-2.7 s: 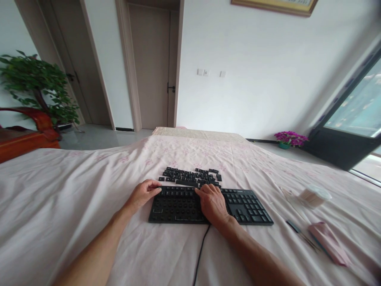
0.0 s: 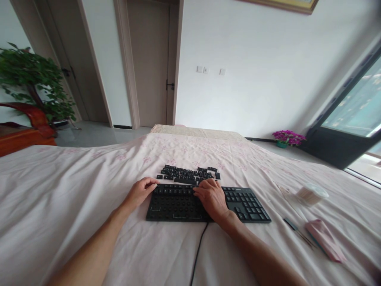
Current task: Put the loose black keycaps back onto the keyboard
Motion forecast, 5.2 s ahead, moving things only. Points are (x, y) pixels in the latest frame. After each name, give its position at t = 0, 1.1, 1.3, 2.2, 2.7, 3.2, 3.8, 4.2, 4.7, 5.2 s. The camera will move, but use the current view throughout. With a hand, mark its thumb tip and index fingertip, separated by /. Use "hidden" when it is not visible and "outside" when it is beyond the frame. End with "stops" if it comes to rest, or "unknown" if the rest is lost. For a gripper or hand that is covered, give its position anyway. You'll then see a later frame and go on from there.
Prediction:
black keycap: hidden hidden hidden hidden hidden (200, 169) (199, 168) (197, 183) (199, 189) (199, 189)
left hand: (156, 185)/(159, 184) (156, 185)/(159, 184) (156, 185)/(159, 184) (159, 186)/(161, 184) (163, 189)/(164, 185) stops
right hand: (195, 193)/(193, 192) (199, 199)/(194, 194) (198, 200)/(194, 196) (200, 199)/(193, 192) (202, 195)/(195, 195) (203, 167)/(201, 168) (199, 166)/(199, 167) (199, 184)/(197, 182) (200, 193)/(199, 192) (201, 194)/(201, 197)

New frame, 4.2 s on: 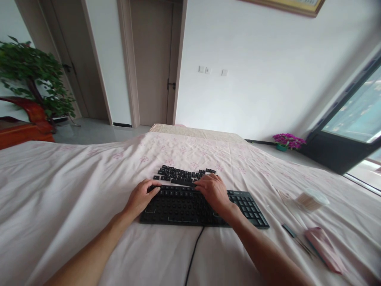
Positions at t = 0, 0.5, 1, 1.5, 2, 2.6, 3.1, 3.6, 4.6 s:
black keycap: hidden hidden hidden hidden (201, 171) (200, 170) (200, 170) (200, 170) (201, 194)
right hand: (196, 186)/(194, 184) (197, 195)/(196, 195) (198, 197)/(198, 200) (202, 204)/(196, 201) (207, 171)/(203, 172) (201, 169)/(201, 170) (200, 169)/(201, 170) (201, 169)/(201, 170) (202, 195)/(201, 196)

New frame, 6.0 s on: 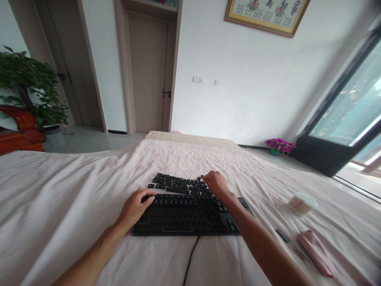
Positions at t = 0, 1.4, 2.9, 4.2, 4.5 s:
black keycap: (202, 177) (196, 183) (200, 198) hidden hidden
black keycap: hidden hidden (203, 176) (202, 176) (200, 185)
right hand: (206, 180)/(202, 179) (198, 183)/(196, 181) (206, 210)/(201, 208) (202, 175)/(202, 176) (201, 185)/(200, 184)

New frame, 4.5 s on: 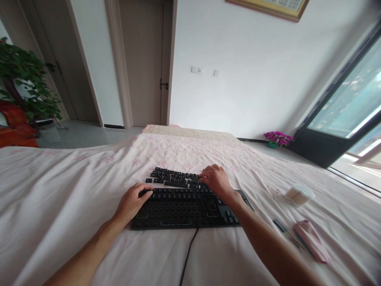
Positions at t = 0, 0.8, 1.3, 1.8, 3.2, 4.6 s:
black keycap: (199, 179) (204, 194) (204, 194) (203, 194) hidden hidden
black keycap: (207, 172) (207, 172) (207, 172) (207, 172) (206, 171) (212, 195)
right hand: (200, 178)/(199, 177) (204, 196)/(203, 196) (205, 196)/(203, 196) (204, 198)/(204, 199) (208, 170)/(208, 170) (212, 197)/(210, 197)

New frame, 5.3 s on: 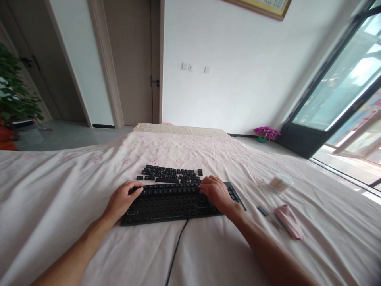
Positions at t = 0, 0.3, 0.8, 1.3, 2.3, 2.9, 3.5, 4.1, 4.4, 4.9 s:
left hand: (141, 188)/(143, 187) (142, 188)/(144, 187) (142, 189)/(143, 187) (141, 189)/(143, 187) (141, 189)/(143, 187) (141, 190)/(143, 187) (141, 188)/(144, 186) (141, 186)/(144, 186) (129, 179)/(137, 179) (136, 187)/(140, 185)
right hand: (201, 190)/(199, 190) (202, 189)/(199, 189) (201, 190)/(199, 192) (200, 191)/(200, 193) (231, 183)/(226, 177) (230, 185)/(228, 181) (230, 184)/(227, 181) (228, 185)/(226, 180) (208, 171)/(206, 169) (152, 162)/(150, 163)

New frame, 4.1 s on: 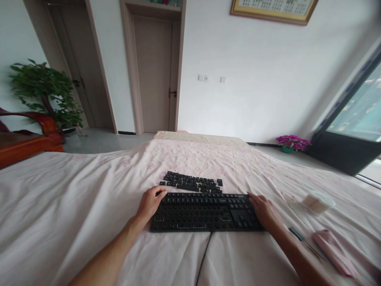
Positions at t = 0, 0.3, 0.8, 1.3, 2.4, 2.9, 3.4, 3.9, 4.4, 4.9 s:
black keycap: hidden (168, 172) (168, 172) (168, 171) (156, 203) (157, 203) (156, 202) (158, 200) hidden hidden
left hand: (166, 192)/(168, 192) (157, 185)/(162, 185) (161, 192)/(164, 190) (159, 188)/(163, 187) (155, 185)/(157, 184) stops
right hand: (252, 200)/(249, 193) (231, 183)/(228, 180) (174, 170)/(172, 170) (170, 170)/(170, 170) (158, 204)/(157, 203) (158, 207)/(159, 208) (161, 208)/(160, 209) (163, 209)/(159, 209) (178, 170)/(175, 171) (175, 171)/(174, 171)

